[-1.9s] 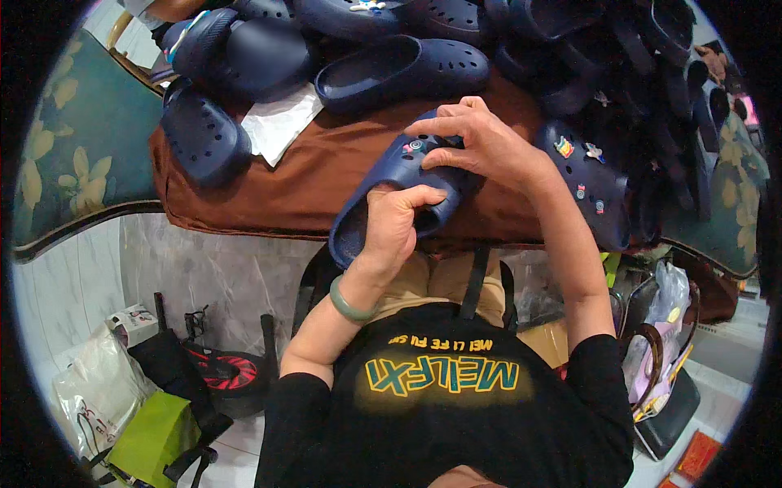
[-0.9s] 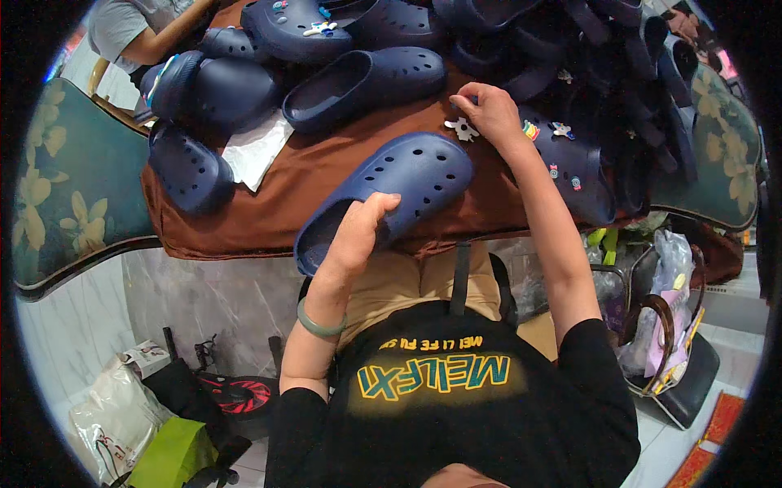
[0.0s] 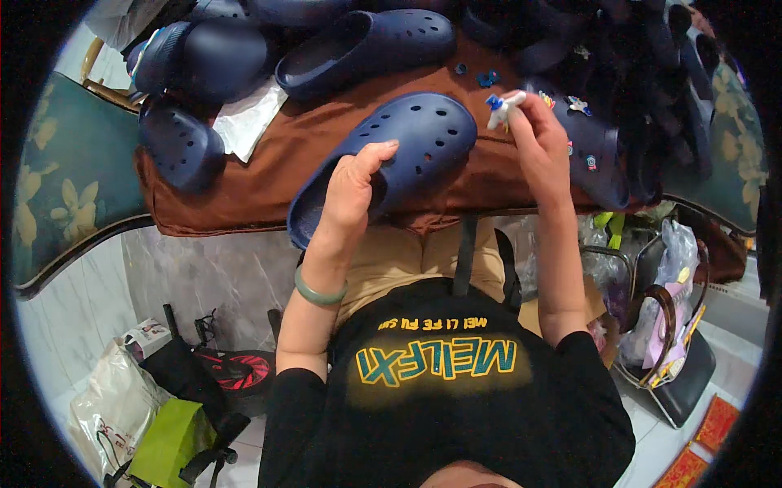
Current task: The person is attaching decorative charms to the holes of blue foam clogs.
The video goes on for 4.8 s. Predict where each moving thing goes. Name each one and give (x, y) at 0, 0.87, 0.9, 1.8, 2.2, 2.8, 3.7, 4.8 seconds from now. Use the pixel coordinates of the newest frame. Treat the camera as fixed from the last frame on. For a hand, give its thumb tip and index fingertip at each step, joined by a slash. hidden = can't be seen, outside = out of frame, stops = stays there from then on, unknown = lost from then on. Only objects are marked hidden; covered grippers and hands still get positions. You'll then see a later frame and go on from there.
navy foam clog with bunny charm: (385, 161) (379, 163) (379, 164) (386, 161) (390, 168) (386, 172) (380, 173) (389, 176)
white bunny charm with blue hat: (503, 107) (435, 167) (435, 168) (427, 153) (436, 174) (439, 176) (438, 175) (441, 189)
blue flower charm: (491, 77) (491, 77) (491, 77) (491, 77) (491, 77) (476, 95) (445, 134) hidden
left hand: (380, 151)/(404, 147) (416, 175)/(421, 152) (415, 175)/(421, 153) (425, 173)/(420, 156) (432, 185)/(424, 173) (432, 192)/(423, 170) (426, 192)/(416, 177) (435, 209)/(428, 186)
right hand: (507, 109)/(498, 103) (447, 186)/(439, 157) (449, 186)/(439, 158) (442, 192)/(435, 150) (515, 151)/(514, 143) (493, 82)/(489, 72) (467, 161)/(458, 138) (450, 151)/(438, 111)

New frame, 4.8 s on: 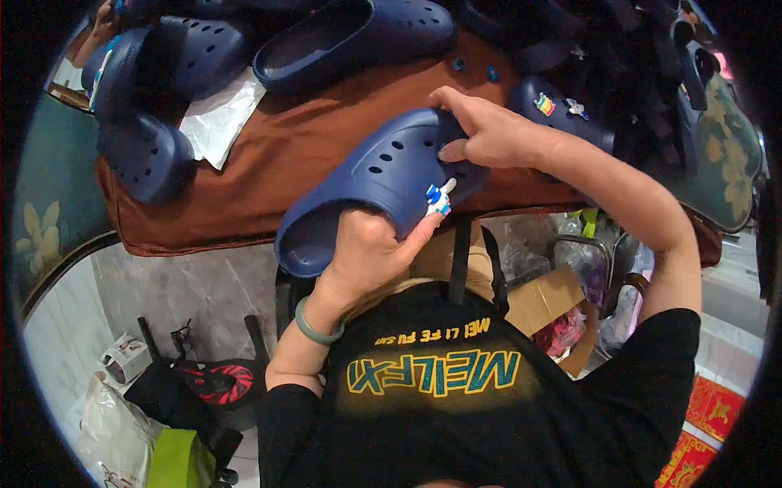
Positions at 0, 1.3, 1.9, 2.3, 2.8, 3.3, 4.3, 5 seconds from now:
navy foam clog with bunny charm: (381, 183) (372, 205) (383, 200) (391, 180) (387, 182) (381, 185) (389, 181) (387, 185)
white bunny charm with blue hat: (440, 198) (445, 219) (449, 226) (446, 209) stops
blue flower charm: hidden (388, 176) (399, 179) (396, 157) stops
swirl lollipop charm: (458, 65) (458, 65) (458, 65) (458, 65) (456, 70) (439, 149) (443, 143) (444, 145)
blue flower charm: (492, 73) (492, 73) (492, 73) (492, 73) (492, 73) (492, 73) hidden (485, 158)
left hand: (436, 220)/(427, 195) (419, 230)/(414, 173) (424, 227)/(423, 172) (415, 206)/(421, 167) (412, 206)/(420, 168) (415, 209)/(424, 166) (411, 207)/(419, 165) (411, 208)/(420, 161)
right hand: (445, 154)/(430, 110) (406, 174)/(388, 148) (409, 172)/(385, 133) (476, 57)/(472, 47) (456, 73)/(459, 63) (461, 159)/(450, 144) (491, 72)/(491, 63) (482, 168)/(484, 155)

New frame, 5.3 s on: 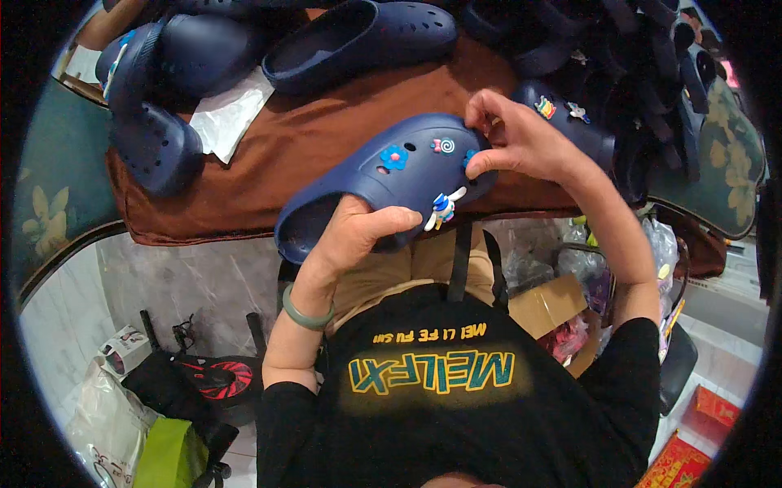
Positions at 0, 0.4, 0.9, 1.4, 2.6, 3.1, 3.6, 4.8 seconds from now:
navy foam clog with bunny charm: (389, 181) (384, 183) (379, 187) (369, 194) (390, 178) (395, 175) (387, 166) (401, 183)
white bunny charm with blue hat: (444, 209) (435, 204) (439, 216) (432, 225) (440, 198) (444, 194) (442, 192) (449, 209)
blue flower charm: (393, 156) (396, 160) (391, 163) (391, 176) (393, 149) (398, 137) (399, 136) (398, 153)
swirl lollipop charm: (444, 145) (438, 150) (439, 151) (439, 162) (438, 138) (445, 136) (444, 133) (447, 143)
blue flower charm: (469, 157) (467, 157) (465, 158) (480, 174) (465, 150) (466, 147) (464, 152) (472, 163)
left hand: (414, 213)/(421, 161) (419, 221)/(424, 164) (402, 200)/(431, 175) (402, 231)/(442, 175) (404, 203)/(436, 154) (417, 183)/(444, 163) (420, 198)/(445, 171) (411, 225)/(442, 176)
right hand: (468, 171)/(463, 121) (456, 173)/(450, 112) (459, 166)/(459, 118) (484, 179)/(493, 156) (465, 159)/(457, 113) (484, 159)/(480, 146) (477, 158)/(480, 145) (487, 153)/(485, 139)

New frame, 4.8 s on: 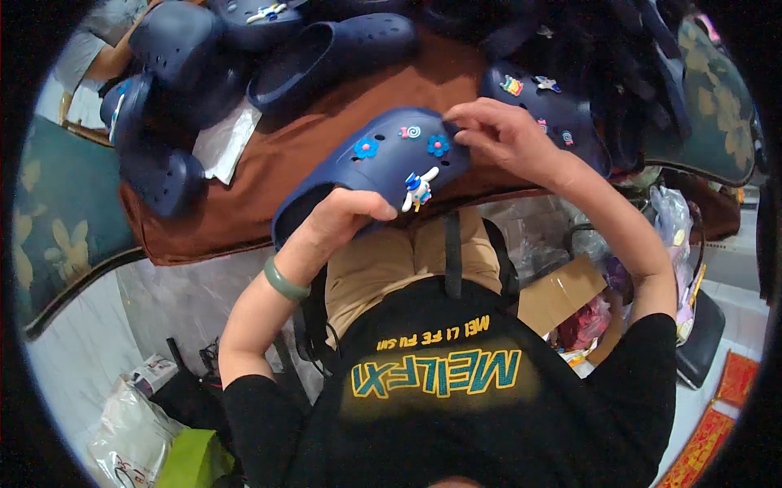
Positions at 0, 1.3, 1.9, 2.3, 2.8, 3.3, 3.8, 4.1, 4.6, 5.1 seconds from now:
navy foam clog with bunny charm: (373, 173) (372, 172) (418, 112) (561, 99) (568, 73) (573, 66) stops
white bunny charm with blue hat: (419, 189) (411, 192) (416, 98) (573, 94) (553, 33) (579, 37) stops
blue flower charm: (367, 148) (354, 157) (351, 106) (516, 130) (559, 69) (585, 73) stops
swirl lollipop charm: (411, 132) (397, 141) (360, 61) (503, 73) (530, 44) (565, 48) stops
blue flower charm: (437, 145) (416, 155) (383, 45) (523, 48) (525, 29) (559, 31) stops
navy foam clog with Alice charm: hidden hidden hidden outside outside outside outside (541, 10) (346, 151) (332, 155)
blue Alice banner charm: hidden hidden hidden hidden hidden hidden hidden (669, 11) (394, 141) (367, 160)
small lilac heart charm: hidden hidden hidden hidden hidden hidden hidden hidden (397, 105) (391, 120)
blue flower charm: hidden hidden hidden hidden hidden hidden hidden outside (380, 94) (375, 103)
left hand: (390, 211)/(417, 164) (385, 225)/(414, 157) (382, 110)/(427, 98) (569, 259)/(574, 234) (551, 180)/(569, 130) (576, 70)/(580, 22) outside (442, 136)/(475, 126) (256, 262)/(262, 245) (346, 134)/(353, 132)
right hand: (458, 136)/(455, 124) (425, 154)/(408, 115) (438, 243)/(459, 176) (584, 170)/(598, 133) (598, 79)/(592, 70) (620, 126)/(628, 114) (558, 220)/(556, 214) (548, 212)/(549, 206) (483, 168)/(482, 160) (389, 111)/(382, 82)

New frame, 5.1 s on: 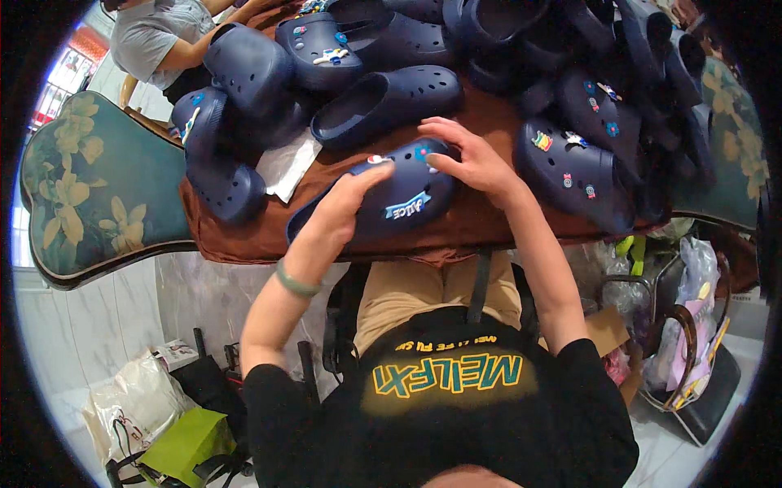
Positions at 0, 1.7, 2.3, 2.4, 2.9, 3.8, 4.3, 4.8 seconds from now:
navy foam clog with Alice charm: (381, 192) (403, 187) stops
blue Alice banner charm: (407, 206) (436, 193) (436, 194) (435, 194) (433, 191) (436, 194) (428, 197) (436, 205)
small lilac heart charm: (434, 168) hidden (468, 160) (468, 160) (465, 160) (485, 160) (496, 160) (496, 160)
blue flower charm: (422, 152) (458, 146) hidden hidden hidden hidden hidden (482, 150)
small white and pink charm: (378, 160) hidden hidden hidden hidden (465, 115) stops
left hand: (394, 177)/(401, 175) (427, 180)/(442, 159) (427, 179)/(440, 162) (427, 179)/(440, 162) (427, 178)/(439, 163) (423, 167)/(434, 167) (421, 173)/(429, 171) (414, 169)/(425, 171)
right hand: (433, 160)/(429, 133) (456, 138)/(455, 124) (461, 117)/(454, 127) (470, 117)/(459, 125) (457, 156)/(461, 129) (484, 124)/(468, 133) (441, 210)/(440, 193) (435, 212)/(439, 203)

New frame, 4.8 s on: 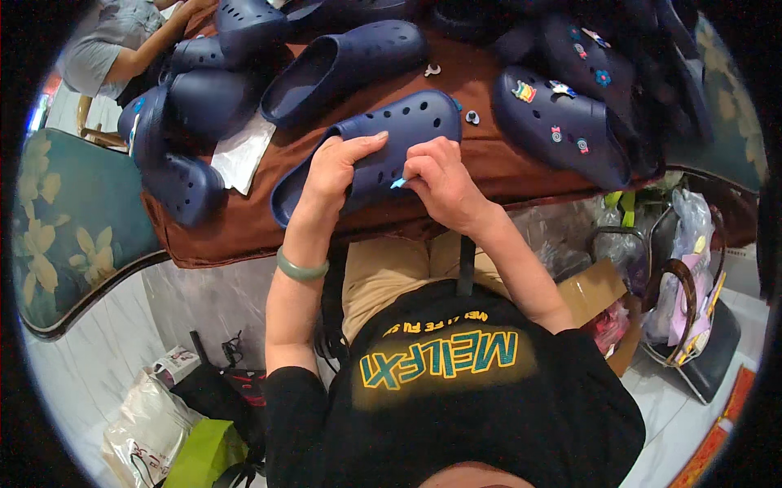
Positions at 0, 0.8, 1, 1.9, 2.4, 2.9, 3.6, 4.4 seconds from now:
navy foam clog with Alice charm: (373, 154) (371, 154) (363, 157) (363, 161) (356, 176) (359, 175) stops
blue Alice banner charm: (402, 182) (481, 153) (437, 171) (418, 159) (400, 189) (410, 187) stops
small lilac heart charm: (472, 117) (472, 117) (472, 117) (471, 115) (471, 114) (437, 136) (430, 141) (429, 143)
blue flower charm: (458, 106) (458, 106) (458, 106) (458, 106) (458, 106) (458, 106) (458, 106) (431, 122)
left hand: (377, 137)/(390, 138) (381, 137)/(393, 145) (380, 150)/(392, 147) (400, 171)/(402, 153) (381, 194)/(379, 167) (392, 193)/(386, 162) (392, 192)/(396, 171) (395, 196)/(391, 163)
right hand: (407, 182)/(409, 173) (481, 162)/(482, 146) (447, 171)/(447, 157) (415, 168)/(424, 130) (470, 120)/(474, 111) (443, 144)/(447, 129) (452, 166)/(432, 145) (437, 121)/(432, 111)

